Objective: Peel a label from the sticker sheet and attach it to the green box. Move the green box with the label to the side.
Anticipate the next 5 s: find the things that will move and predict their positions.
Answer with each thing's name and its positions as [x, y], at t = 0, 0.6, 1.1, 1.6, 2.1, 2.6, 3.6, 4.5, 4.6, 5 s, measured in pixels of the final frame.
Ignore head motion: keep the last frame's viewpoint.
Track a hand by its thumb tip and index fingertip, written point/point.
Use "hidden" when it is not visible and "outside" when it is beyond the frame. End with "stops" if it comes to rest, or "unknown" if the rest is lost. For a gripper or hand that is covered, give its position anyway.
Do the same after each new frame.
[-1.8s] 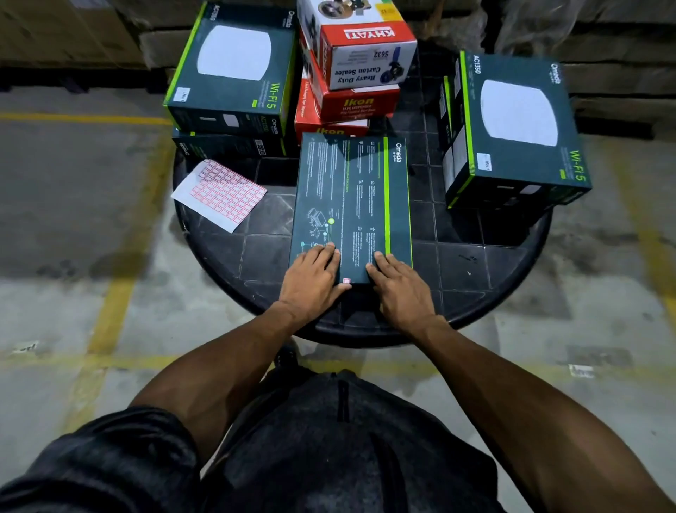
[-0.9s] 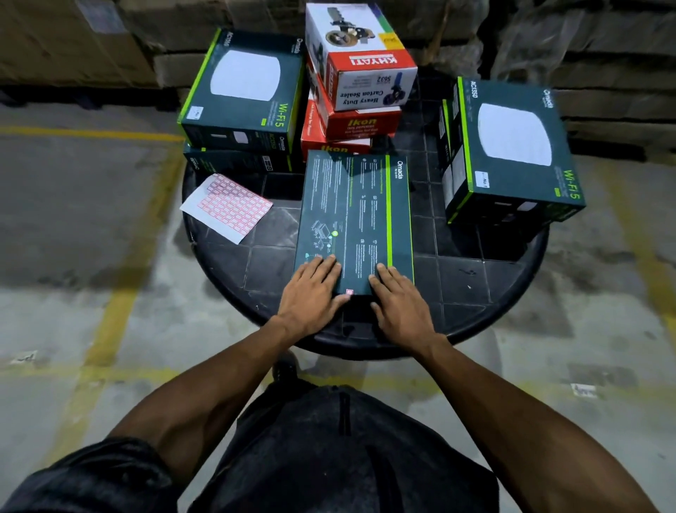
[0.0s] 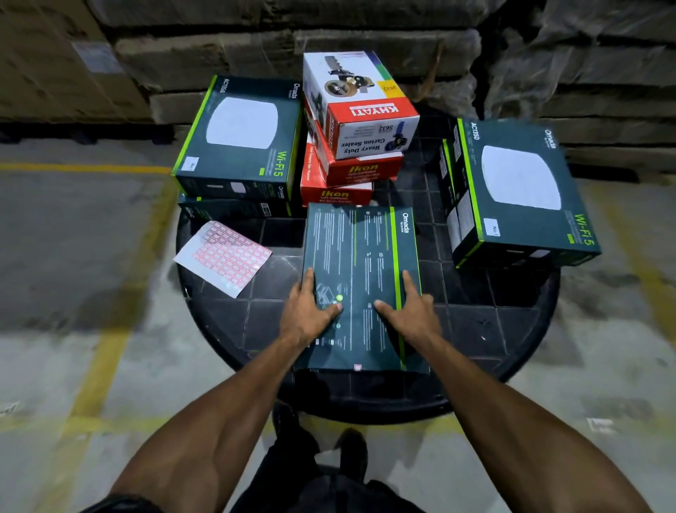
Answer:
green Omada Wi-Fi box: [362, 283] [365, 282] [371, 224] [361, 248] [365, 247] [392, 251] [468, 188] [479, 177] [482, 172] [483, 167]
left hand: [343, 304]/[307, 267] [325, 301]/[317, 281] [312, 272]/[281, 210] [313, 230]/[259, 180] [332, 303]/[279, 262] [344, 251]/[315, 195] [504, 147]/[485, 113] [506, 236]/[498, 195] [509, 227]/[500, 186] [513, 224]/[499, 185]
right hand: [374, 300]/[407, 270] [413, 307]/[424, 289] [471, 252]/[507, 198] [456, 222]/[487, 183] [406, 295]/[462, 251] [426, 266]/[479, 220] [588, 152]/[597, 125] [567, 250]/[585, 202] [569, 240]/[586, 196] [570, 233]/[588, 192]

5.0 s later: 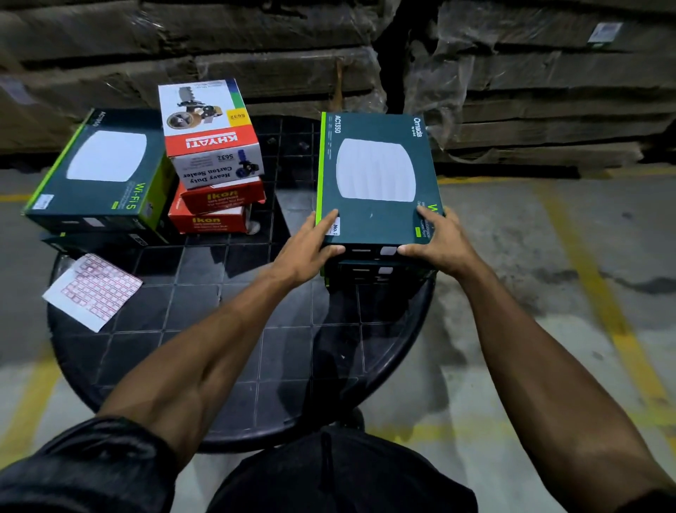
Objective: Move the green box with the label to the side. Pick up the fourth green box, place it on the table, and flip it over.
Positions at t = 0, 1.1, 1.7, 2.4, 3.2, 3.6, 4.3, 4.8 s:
green Omada Wi-Fi box: [377, 180] [420, 173] stops
green Omada Wi-Fi box: [106, 166] [106, 166] [106, 165] [89, 191] [159, 342] [181, 327] [177, 330] [135, 321]
left hand: [342, 246]/[332, 207] [106, 213]/[97, 200] [70, 172]/[53, 155] [58, 202]/[36, 182] [117, 365]/[95, 329] [140, 353]/[137, 319] [128, 427]/[122, 366] [78, 385]/[70, 331]
right hand: [397, 251]/[422, 208] [172, 207]/[181, 184] [108, 174]/[142, 147] [86, 195]/[128, 168] [168, 364]/[211, 319] [190, 358]/[225, 316] [182, 435]/[214, 364] [155, 389]/[203, 335]

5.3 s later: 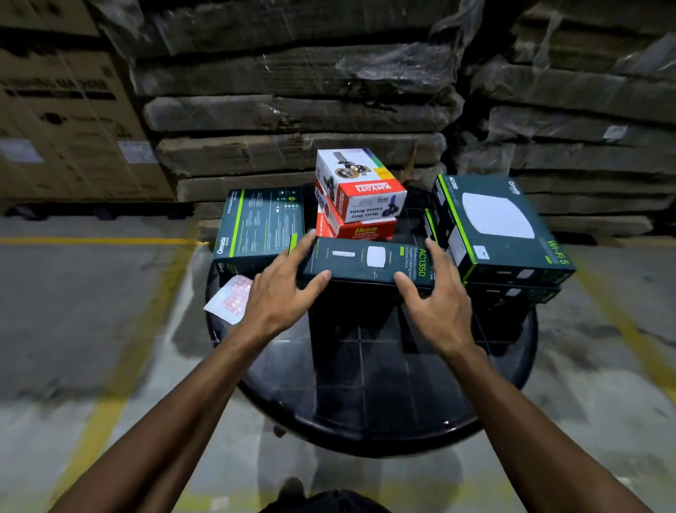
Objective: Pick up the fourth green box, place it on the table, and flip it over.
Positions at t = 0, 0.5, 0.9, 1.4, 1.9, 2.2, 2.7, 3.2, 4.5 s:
green Omada Wi-Fi box: [361, 275] [351, 261] [352, 255] [348, 285] [347, 385] [347, 369] [347, 361] [350, 339] [356, 299]
left hand: [328, 273]/[312, 226] [315, 251]/[301, 215] [316, 238]/[303, 205] [313, 233]/[297, 205] [312, 290]/[296, 283] [318, 299]/[302, 274] [311, 411]/[303, 369] [322, 387]/[308, 350] [317, 292]/[305, 284]
right hand: [399, 274]/[431, 237] [385, 262]/[409, 221] [386, 244]/[409, 212] [387, 243]/[416, 217] [379, 294]/[397, 279] [376, 308]/[394, 279] [368, 402]/[377, 368] [370, 383]/[381, 349] [386, 312]/[403, 294]

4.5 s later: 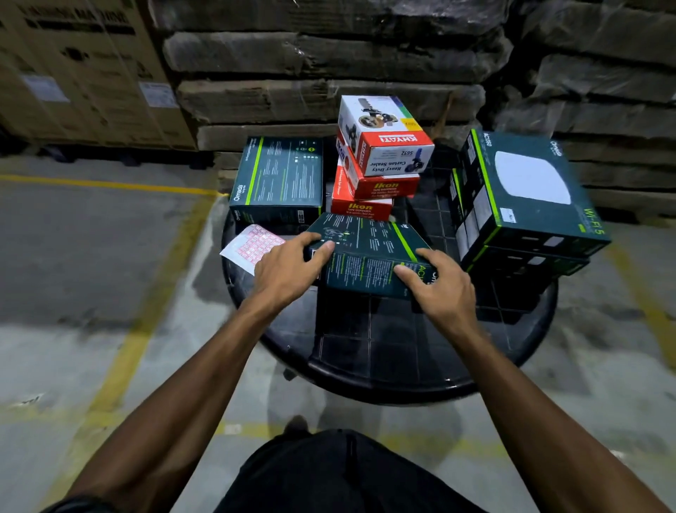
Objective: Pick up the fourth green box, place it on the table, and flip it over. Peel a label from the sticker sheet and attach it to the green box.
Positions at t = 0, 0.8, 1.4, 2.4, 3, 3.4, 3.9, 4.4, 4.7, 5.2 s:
green Omada Wi-Fi box: [370, 254] [363, 288] [364, 286] [364, 286] [364, 286] [364, 286] [364, 286] [364, 286] [364, 286] [362, 295]
pink and white sticker sheet: [252, 250] [252, 250] [252, 250] [244, 257] [246, 261] [247, 264] [251, 262] [252, 248] stops
small pink label: hidden hidden hidden [270, 237] [263, 246] [263, 242] [276, 222] [305, 231] [328, 243] [372, 226]
left hand: [329, 240]/[318, 232] [321, 356]/[316, 332] [262, 287]/[256, 281] [255, 269]/[253, 250] [257, 270]/[254, 248] [257, 272]/[255, 248] [258, 266]/[254, 244] [254, 246]/[256, 229] [254, 245]/[256, 224] [339, 232]/[333, 211]
right hand: [399, 266]/[418, 250] [390, 354]/[398, 337] [316, 301]/[320, 291] [271, 249]/[277, 246] [264, 246]/[268, 247] [265, 247]/[268, 247] [281, 219]/[281, 225] [306, 232]/[306, 239] [332, 244]/[333, 251] [372, 228]/[372, 233]

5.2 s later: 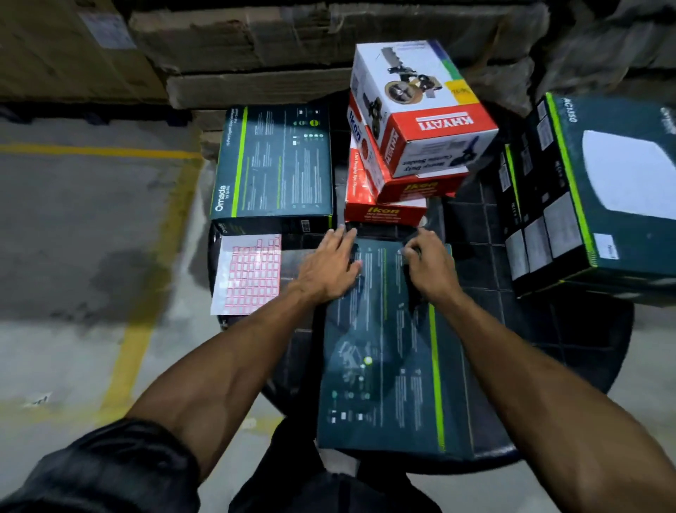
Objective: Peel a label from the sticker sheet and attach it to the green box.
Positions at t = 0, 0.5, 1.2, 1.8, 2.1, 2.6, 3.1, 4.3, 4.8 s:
green Omada Wi-Fi box: [391, 341] [397, 369] [398, 403] [401, 404] stops
small pink label: [404, 250] [415, 271] [406, 286] [389, 292] stops
left hand: [360, 258]/[349, 226] [369, 287]/[353, 253] [371, 317]/[357, 281] [371, 318]/[356, 285] [371, 318]/[355, 284] [373, 319]/[356, 285] [372, 320]/[358, 287] [373, 328]/[377, 295] [374, 326]/[377, 295]
right hand: [403, 251]/[404, 259] [422, 268]/[420, 278] [411, 280]/[413, 286] [389, 290]/[394, 293] [401, 286]/[398, 286] [393, 289]/[389, 274] [390, 285]/[385, 273] stops

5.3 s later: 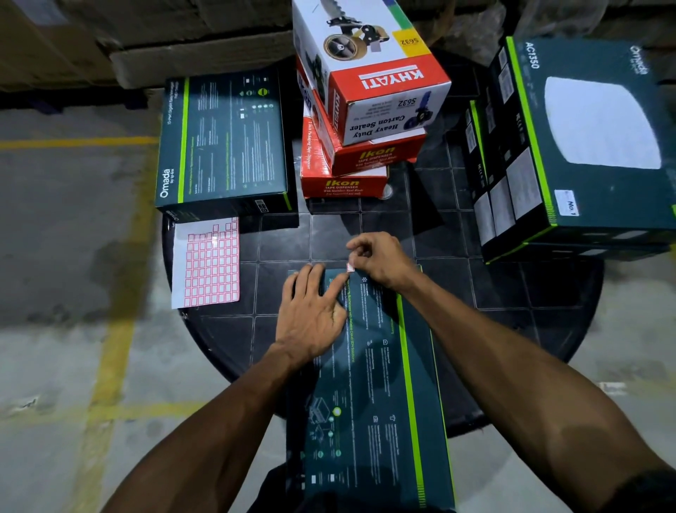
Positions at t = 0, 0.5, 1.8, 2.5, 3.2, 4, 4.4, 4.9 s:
left hand: [334, 306]/[336, 278] [335, 301]/[322, 275] [333, 302]/[322, 273] [338, 267]/[335, 263] [338, 263]/[338, 265] [338, 264]/[339, 264] [337, 264]/[337, 266] [355, 274]/[355, 258]
right hand: [350, 259]/[348, 246] [350, 271]/[347, 244] [345, 273]/[348, 240] [359, 268]/[352, 243] [356, 272]/[350, 265] [354, 268]/[346, 264] [354, 266]/[346, 264] [369, 296]/[379, 262]

